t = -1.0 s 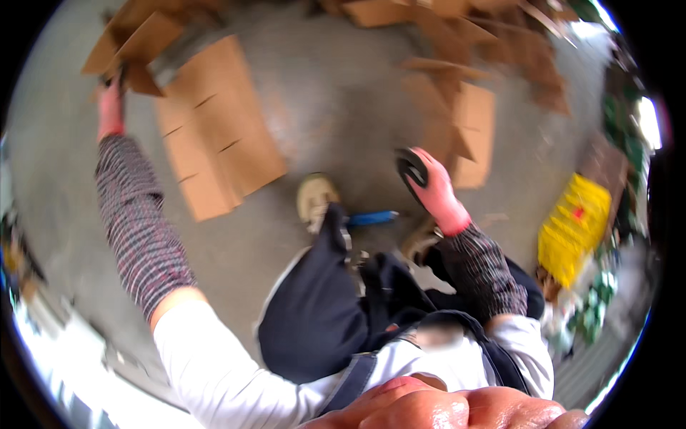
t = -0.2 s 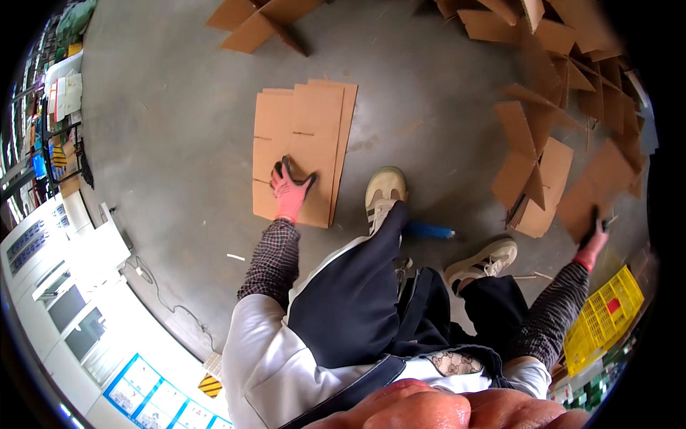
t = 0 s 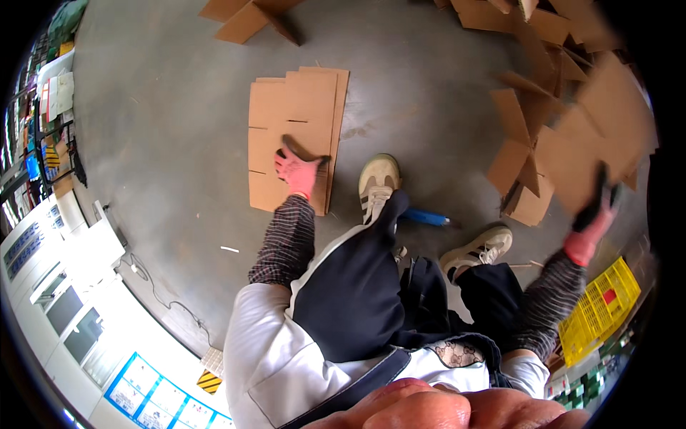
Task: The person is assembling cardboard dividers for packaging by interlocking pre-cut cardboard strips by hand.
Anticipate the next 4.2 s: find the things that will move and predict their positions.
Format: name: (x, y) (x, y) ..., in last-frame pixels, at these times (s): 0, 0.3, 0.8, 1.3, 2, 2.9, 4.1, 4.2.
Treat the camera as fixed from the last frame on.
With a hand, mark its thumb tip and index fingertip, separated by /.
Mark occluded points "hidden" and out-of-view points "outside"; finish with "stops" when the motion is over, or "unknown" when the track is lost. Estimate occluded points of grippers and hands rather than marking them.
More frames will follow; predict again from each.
long slotted cardboard strip: (309, 137) (349, 119) (432, 81) (430, 88) (450, 107) (450, 106) (430, 130) (429, 127)
short slotted cardboard strip: (593, 134) (468, 129) (408, 79) (400, 84) (421, 99) (448, 95) (455, 112) (453, 110)
short slotted cardboard strip: (533, 201) (533, 201) (533, 201) (533, 201) (533, 201) (551, 179) (398, 141) (397, 139)
left hand: (323, 160)/(282, 143) (336, 144)/(316, 120) (398, 122)/(397, 101) (393, 127)/(402, 99) (397, 135)/(410, 111) (383, 154)/(379, 130) (389, 158)/(388, 140) (390, 156)/(388, 137)
right hand: (607, 181)/(606, 166) (476, 159)/(491, 141) (440, 142)/(429, 119) (442, 125)/(424, 95) (444, 134)/(432, 104) (556, 200)/(563, 200) (424, 186)/(414, 171) (424, 184)/(413, 168)

